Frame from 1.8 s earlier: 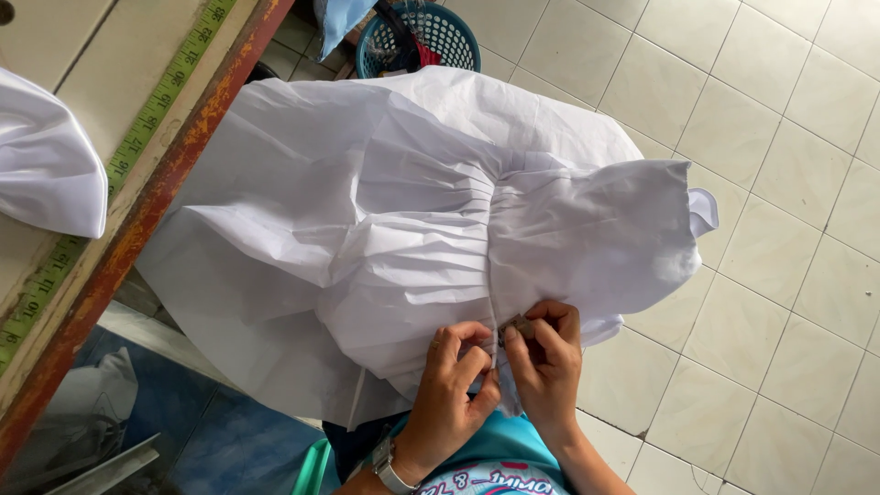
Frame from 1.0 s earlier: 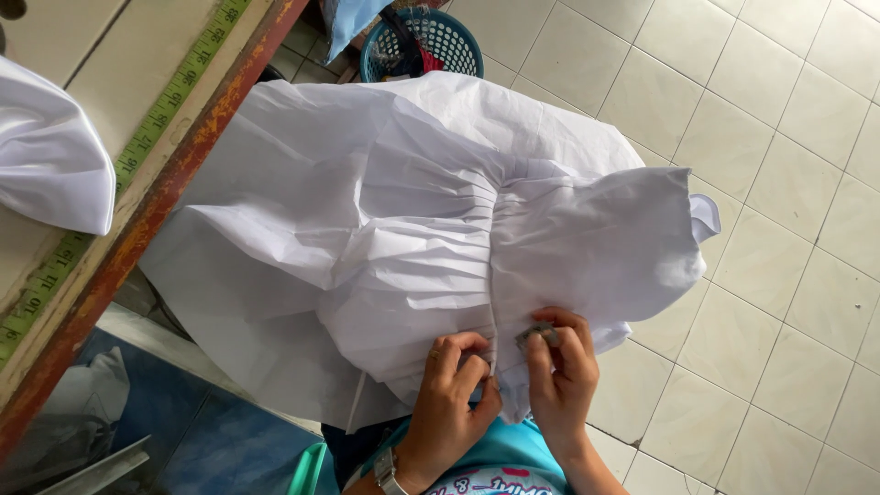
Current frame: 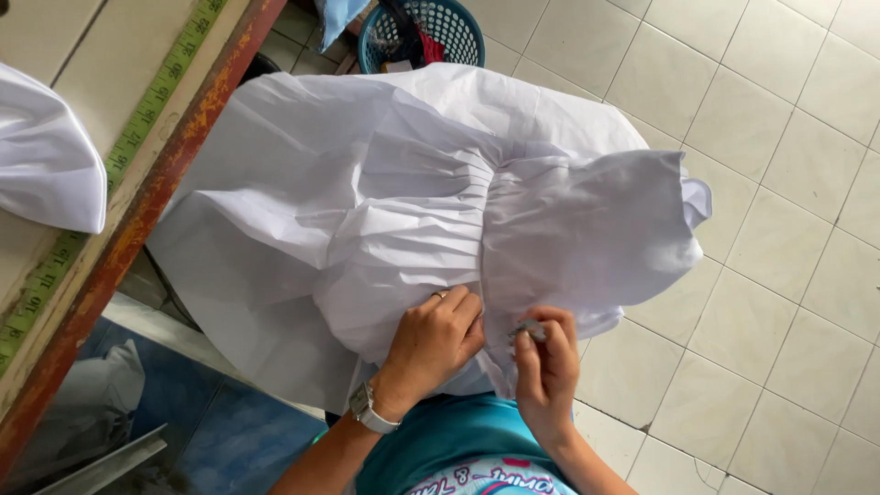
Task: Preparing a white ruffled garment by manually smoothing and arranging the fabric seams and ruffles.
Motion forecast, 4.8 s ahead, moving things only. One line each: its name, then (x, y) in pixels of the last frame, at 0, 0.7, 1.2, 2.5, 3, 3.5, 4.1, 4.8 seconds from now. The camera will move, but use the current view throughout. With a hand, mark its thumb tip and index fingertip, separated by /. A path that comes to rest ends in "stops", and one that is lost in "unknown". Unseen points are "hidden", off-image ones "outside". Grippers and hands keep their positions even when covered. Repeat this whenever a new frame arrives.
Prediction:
white pleated dress: (437, 231) (433, 236) (434, 235) (428, 238) (421, 239) stops
small metal razor blade: (529, 330) (499, 316) (496, 314) (491, 308) (506, 318) (480, 316) (478, 306) (472, 304)
left hand: (476, 318)/(468, 325) (472, 331)/(461, 340) (473, 329)/(462, 338) (466, 335)/(459, 342) (453, 331)/(448, 343) (450, 330)/(443, 343) (454, 346)/(450, 357) (447, 345)/(440, 356)
right hand: (527, 334)/(517, 350) (495, 319)/(496, 330) (491, 317)/(493, 330) (484, 312)/(488, 329) (504, 317)/(507, 342) (483, 325)/(481, 340) (474, 310)/(477, 324) (469, 309)/(470, 322)

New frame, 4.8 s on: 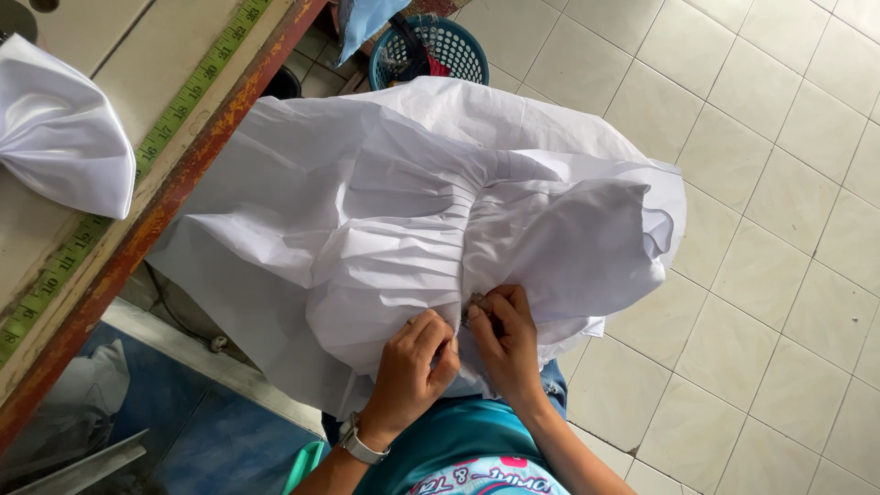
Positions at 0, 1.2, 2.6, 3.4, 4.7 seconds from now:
white pleated dress: (428, 241) (436, 250) (444, 209) (458, 224) (437, 231)
small metal razor blade: (477, 304) (517, 269) (572, 231) (571, 250) (495, 317)
left hand: (453, 341)/(446, 351) (449, 336)/(441, 340) (463, 261)/(452, 253) (495, 318)/(485, 324) (474, 345)/(464, 347)
right hand: (474, 308)/(474, 321) (529, 270)/(519, 290) (577, 223)/(567, 245) (574, 247)/(571, 271) (496, 321)/(501, 336)

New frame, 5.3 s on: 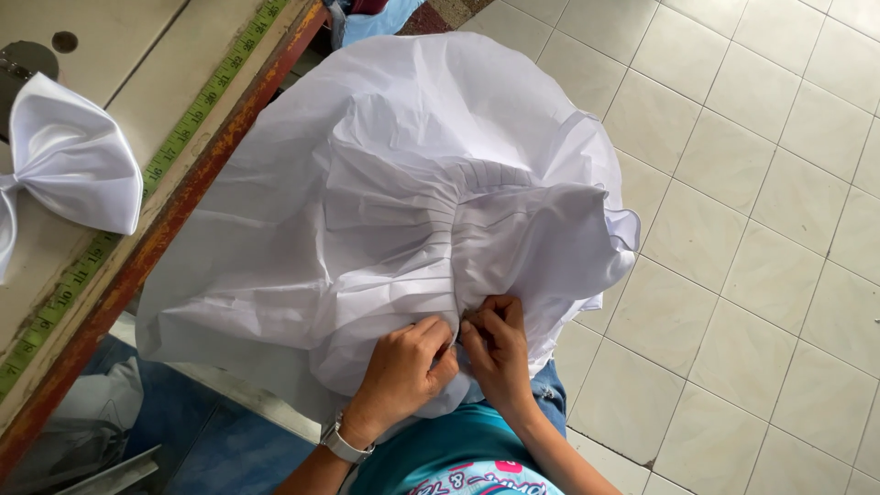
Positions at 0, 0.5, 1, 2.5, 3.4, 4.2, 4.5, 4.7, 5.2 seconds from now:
white pleated dress: (413, 237) (408, 236) (410, 241) (401, 244) (393, 249) (394, 245) (401, 242) (405, 244) (423, 227)
small metal razor blade: (469, 318) (459, 315) (470, 315) (454, 314) (442, 318) (513, 311) (465, 281) (476, 279) (503, 267)
left hand: (450, 349)/(441, 354) (443, 356)/(431, 364) (445, 359)/(430, 366) (438, 365)/(424, 377) (430, 375)/(415, 390) (425, 366)/(414, 380) (439, 367)/(430, 374) (439, 362)/(432, 343) (426, 287)/(426, 284)
right hand: (466, 324)/(472, 340) (455, 326)/(454, 338) (475, 317)/(474, 333) (449, 322)/(446, 328) (436, 328)/(439, 339) (518, 310)/(495, 318) (474, 289)/(471, 291) (486, 283)/(477, 288) (510, 271)/(494, 284)

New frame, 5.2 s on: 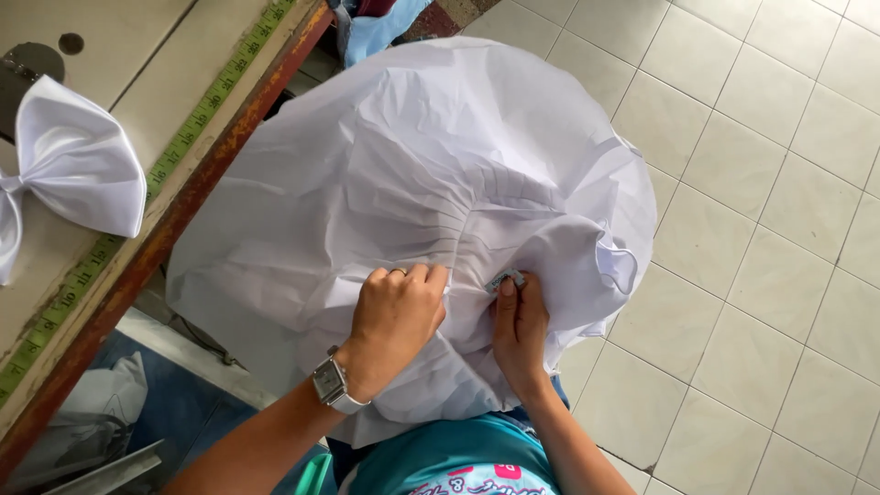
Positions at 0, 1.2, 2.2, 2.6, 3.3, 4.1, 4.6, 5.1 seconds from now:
white pleated dress: (426, 237) (412, 233) stops
small metal razor blade: (506, 279) (435, 273) (427, 268) (431, 264) (433, 256) (433, 255) (434, 252) (435, 239)
left hand: (428, 297)/(428, 295) (406, 268)/(405, 300) (380, 268)/(389, 304) (388, 270)/(390, 307) (387, 276)/(388, 297) (382, 273)/(382, 294) (377, 272)/(379, 294) (383, 277)/(384, 288)
right hand: (514, 283)/(497, 296) (450, 270)/(448, 270) (451, 254)/(443, 256) (456, 247)/(451, 253) (460, 241)/(455, 250) (464, 242)/(452, 247) (463, 242)/(455, 247) (460, 235)/(451, 234)

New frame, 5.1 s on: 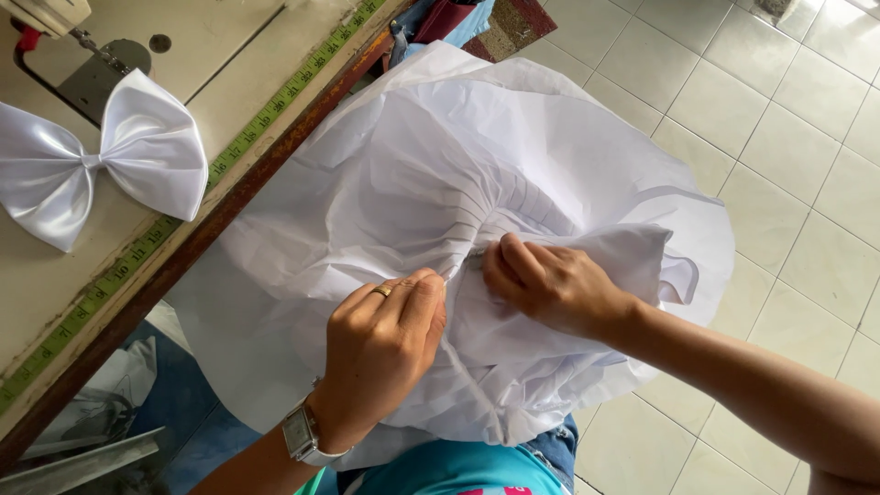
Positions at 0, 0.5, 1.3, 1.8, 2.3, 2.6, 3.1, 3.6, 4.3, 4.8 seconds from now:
small metal razor blade: (478, 253) (470, 257) (474, 310) (482, 268) (450, 253) (450, 251) (451, 248) (452, 242) (473, 250) (487, 255)
left hand: (432, 283)/(432, 293) (422, 278)/(421, 289) (431, 251)/(435, 260) (408, 237)/(419, 256) (410, 235)/(419, 258) (413, 234)/(420, 256) (413, 234)/(423, 255) (410, 233)/(420, 257) (408, 236)/(416, 255) (417, 262)/(423, 260)
right hand: (502, 252)/(495, 250) (498, 247)/(486, 250) (476, 315)/(476, 313) (488, 270)/(478, 267) (463, 258)/(465, 256) (462, 255)/(464, 253) (461, 251)/(466, 252) (465, 244)/(467, 245) (478, 239)/(471, 238) (494, 265)/(495, 261)

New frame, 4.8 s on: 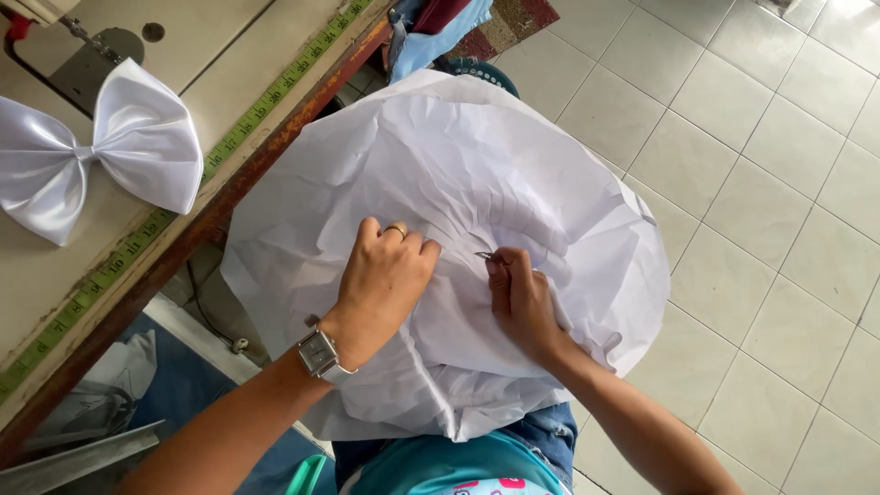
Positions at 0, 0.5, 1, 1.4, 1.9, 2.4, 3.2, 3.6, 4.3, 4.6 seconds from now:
white pleated dress: (451, 250) (467, 254) (466, 246) (462, 242) (464, 240) (468, 237) (469, 243) (466, 248) (450, 251) (455, 261)
small metal razor blade: (485, 256) (494, 285) (477, 268) (469, 264) (471, 260) (478, 251) (487, 236) (487, 238) (501, 261) (485, 294)
left hand: (413, 262)/(420, 260) (436, 235)/(438, 249) (441, 239)/(443, 257) (444, 246)/(446, 262) (444, 244)/(447, 261) (444, 238)/(446, 253) (439, 230)/(451, 249) (437, 227)/(447, 243) (406, 233)/(416, 244) (444, 231)/(453, 229)
right hand: (491, 266)/(493, 262) (499, 289)/(496, 287) (501, 271)/(487, 271) (489, 264)/(481, 261) (488, 261)/(486, 260) (495, 254)/(494, 253) (496, 242)/(500, 253) (498, 249)/(506, 252) (500, 267)/(503, 264) (484, 299)/(485, 292)

